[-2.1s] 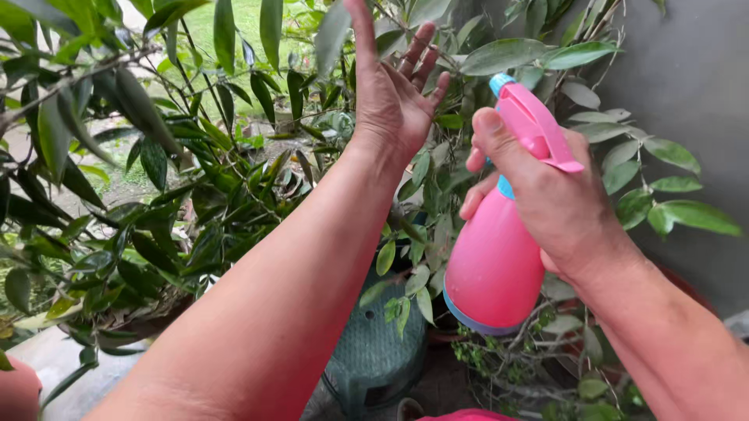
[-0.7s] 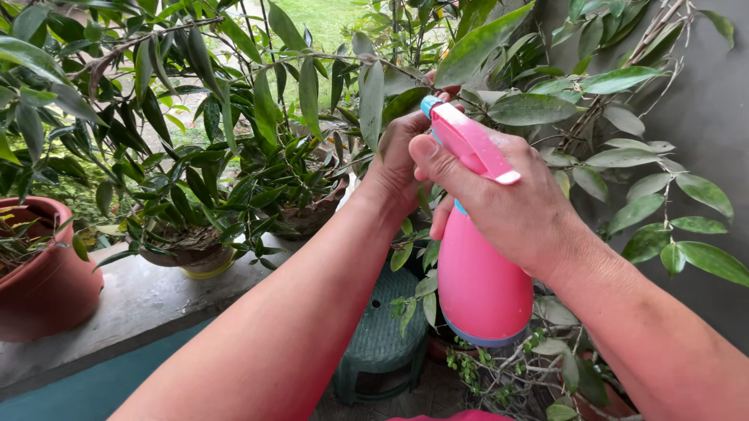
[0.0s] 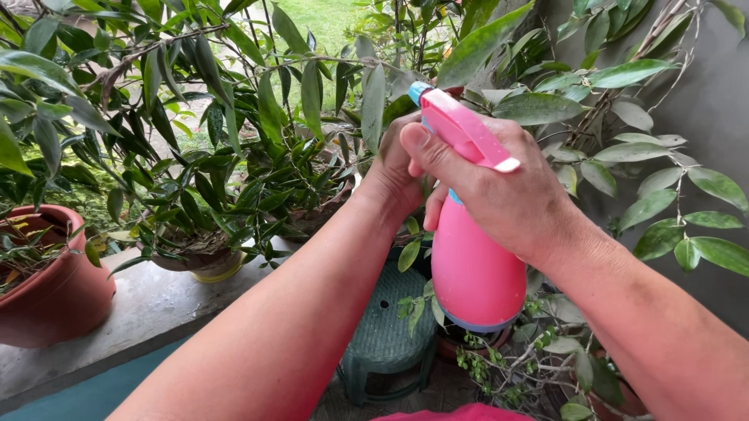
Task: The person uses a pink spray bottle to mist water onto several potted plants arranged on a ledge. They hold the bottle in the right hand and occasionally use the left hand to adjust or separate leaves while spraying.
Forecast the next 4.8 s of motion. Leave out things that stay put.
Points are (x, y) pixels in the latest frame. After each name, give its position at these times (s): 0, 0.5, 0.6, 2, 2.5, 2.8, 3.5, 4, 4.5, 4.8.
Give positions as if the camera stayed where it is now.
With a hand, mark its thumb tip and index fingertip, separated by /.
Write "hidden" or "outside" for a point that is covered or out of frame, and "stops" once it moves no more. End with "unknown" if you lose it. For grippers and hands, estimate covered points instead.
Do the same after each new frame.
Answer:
pink spray bottle: (474, 232) (479, 212) (482, 213) (504, 214) (475, 204) (464, 198) (498, 212) (535, 243) (584, 214) (599, 206)
left hand: (441, 115)/(454, 131) (420, 89)/(433, 90) (423, 85)/(436, 91) (425, 52)/(406, 34) (419, 76)/(436, 78) (415, 76)/(428, 85) (422, 85)/(413, 58) (459, 73)/(448, 48) (512, 87)/(516, 70) (512, 102)/(513, 87)
right hand: (412, 136)/(413, 160) (429, 105)/(433, 139) (433, 108)/(440, 145) (472, 107)/(468, 132) (413, 104)/(421, 136) (391, 91)/(404, 126) (463, 94)/(459, 126) (525, 123)/(515, 158) (597, 93)/(582, 111) (622, 84)/(601, 107)

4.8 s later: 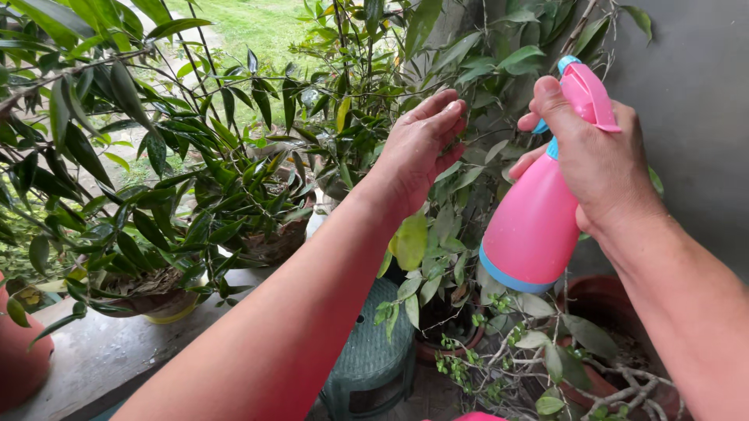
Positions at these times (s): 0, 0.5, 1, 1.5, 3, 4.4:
pink spray bottle: (543, 195) (593, 220) (597, 223) (551, 170) (513, 177) (547, 200)
left hand: (457, 105)/(457, 91) (498, 124)/(493, 108) (486, 59)/(481, 45) (492, 5)/outside (456, 43)/(468, 53) (431, 59)/(445, 73)
right hand: (547, 83)/(533, 105) (604, 105)/(579, 124) (601, 107)/(574, 130) (553, 68)/(539, 96) (502, 78)/(500, 111) (524, 97)/(518, 123)

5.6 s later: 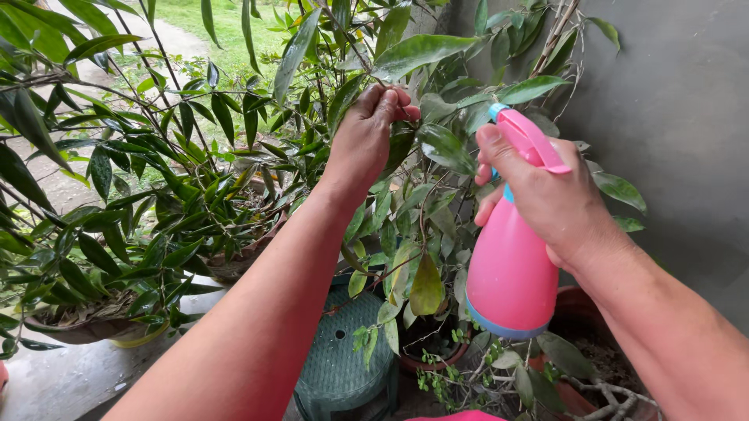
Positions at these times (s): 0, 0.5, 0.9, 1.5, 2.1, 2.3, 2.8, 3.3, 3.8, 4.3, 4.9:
pink spray bottle: (516, 237) (489, 258) (482, 251) (483, 242) (474, 226) (472, 226) (457, 220) (458, 227) (491, 220) (528, 217) (530, 215)
left hand: (392, 92)/(408, 103) (388, 116)/(414, 90) (382, 139)/(425, 88) (390, 138)/(420, 87) (380, 136)/(407, 82) (380, 132)/(407, 80) (383, 128)/(409, 76) (384, 131)/(410, 77) (386, 131)/(414, 74) (389, 127)/(418, 67) (427, 112)/(425, 62)
right hand: (485, 129)/(481, 161) (430, 156)/(442, 165) (433, 153)/(445, 169) (433, 143)/(446, 163) (417, 129)/(431, 154) (413, 131)/(434, 167) (398, 129)/(411, 156) (403, 133)/(417, 150) (468, 118)/(467, 150) (526, 116)/(520, 136) (527, 118)/(522, 144)

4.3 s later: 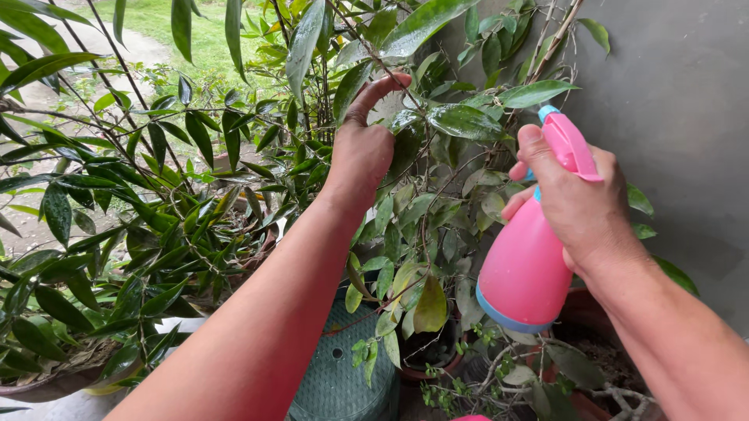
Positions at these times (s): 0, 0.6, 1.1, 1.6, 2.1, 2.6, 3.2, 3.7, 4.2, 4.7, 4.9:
pink spray bottle: (535, 236) (537, 233) (534, 249) (508, 298) (503, 315) (520, 310) (509, 264) (502, 213) (530, 180) (551, 143) (551, 141)
left hand: (379, 144)/(406, 79) (418, 127)/(413, 74) (476, 143)/(487, 87) (432, 226)/(436, 190) (430, 235)/(432, 198) (440, 232)/(443, 197) (440, 226)/(446, 194) (438, 225)/(447, 194) (460, 211)/(463, 182) (472, 210)/(472, 181) (475, 211)/(472, 182)
right hand: (527, 131)/(520, 150) (528, 133)/(523, 158) (520, 152)/(515, 174) (479, 205)/(480, 232) (480, 228)/(481, 253) (505, 218)/(501, 247) (507, 177)/(501, 195) (509, 124)/(502, 138) (537, 94)/(528, 111) (563, 49)/(552, 71) (566, 49)/(556, 70)

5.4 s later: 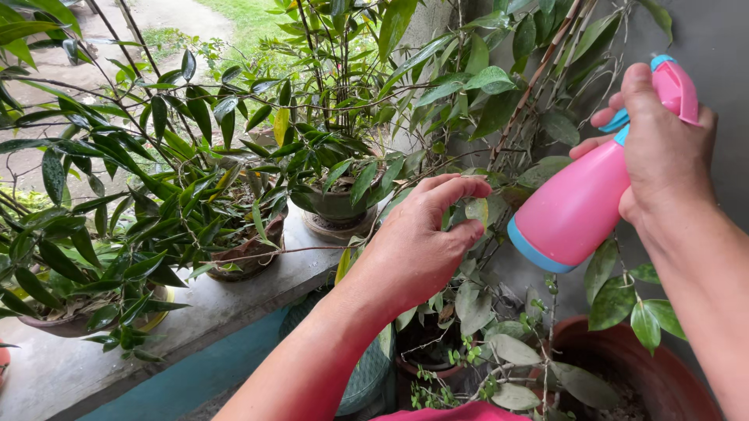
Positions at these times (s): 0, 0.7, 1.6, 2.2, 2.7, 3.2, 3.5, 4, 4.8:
pink spray bottle: (591, 179) (558, 209) (515, 262) (490, 304) (480, 317) (470, 309) (471, 298) (486, 266) (486, 300)
left hand: (481, 228)/(488, 192) (475, 229)/(480, 191) (437, 227)/(446, 192) (429, 224)/(440, 190) (425, 226)/(435, 193) (419, 227)/(430, 193) (411, 224)/(424, 190) stops
right hand: (639, 66)/(621, 95) (573, 111)/(561, 124) (519, 174)/(512, 187) (483, 217)/(480, 239) (470, 232)/(470, 259) (461, 225)/(462, 251) (464, 212)/(463, 234) (496, 174)/(490, 191) (506, 208)/(501, 222)

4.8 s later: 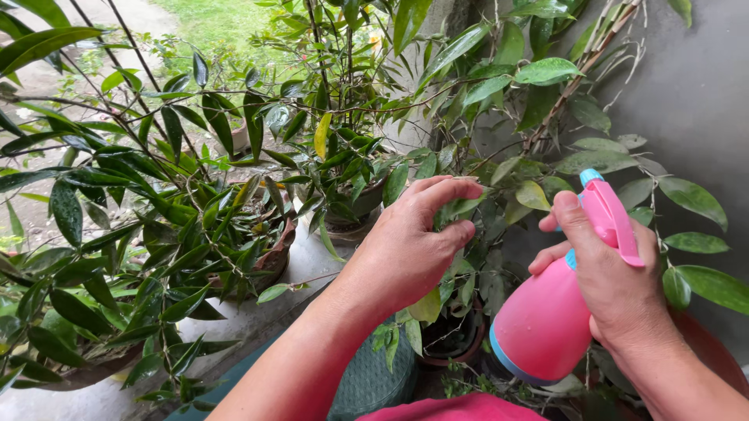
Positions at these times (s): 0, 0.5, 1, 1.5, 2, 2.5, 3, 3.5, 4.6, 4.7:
pink spray bottle: (555, 295) (564, 320) (684, 384) outside outside outside outside outside outside outside
left hand: (472, 229)/(479, 192) (502, 247)/(513, 210) (609, 269)/(591, 239) (684, 256)/(645, 247) (666, 277)/(573, 253) (691, 300)/(588, 247) (636, 327)/(591, 275) (617, 316)/(580, 268) (656, 281)/(630, 263) (651, 258)/(632, 265)
right hand: (567, 199)/(555, 213) (587, 224)/(567, 244) (707, 282)/(668, 291) outside outside outside/(741, 403) outside (740, 309)/(711, 324) (712, 288)/(696, 311) (723, 285)/(700, 302)

